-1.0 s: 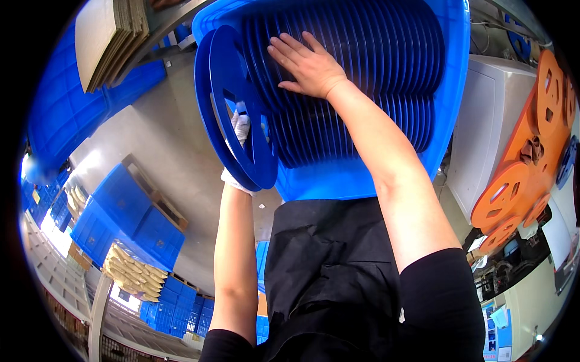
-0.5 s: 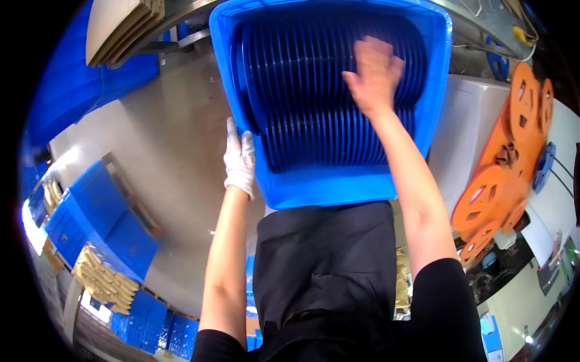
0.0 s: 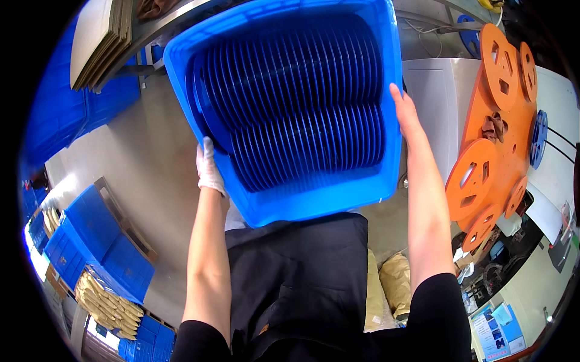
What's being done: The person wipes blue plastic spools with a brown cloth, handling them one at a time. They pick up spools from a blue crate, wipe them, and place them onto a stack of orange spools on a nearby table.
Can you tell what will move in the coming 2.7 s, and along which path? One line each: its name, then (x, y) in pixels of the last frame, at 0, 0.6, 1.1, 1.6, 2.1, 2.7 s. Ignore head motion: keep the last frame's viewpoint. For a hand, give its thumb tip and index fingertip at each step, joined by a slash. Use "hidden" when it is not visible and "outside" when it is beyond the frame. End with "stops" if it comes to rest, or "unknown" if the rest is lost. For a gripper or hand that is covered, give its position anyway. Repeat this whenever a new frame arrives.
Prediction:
brown cardboard sheet: (91, 36) (91, 36) (91, 36) (91, 36) (97, 10) hidden
left hand: (205, 137)/(210, 133) (227, 206)/(218, 202) (151, 214)/(150, 206) (102, 123)/(96, 119) (96, 69)/(90, 80) (88, 79)/(90, 82)
right hand: (391, 84)/(389, 86) (331, 180)/(345, 155) (275, 246)/(281, 229) (215, 146)/(222, 134) (123, 31)/(147, 11) (114, 32)/(130, 12)

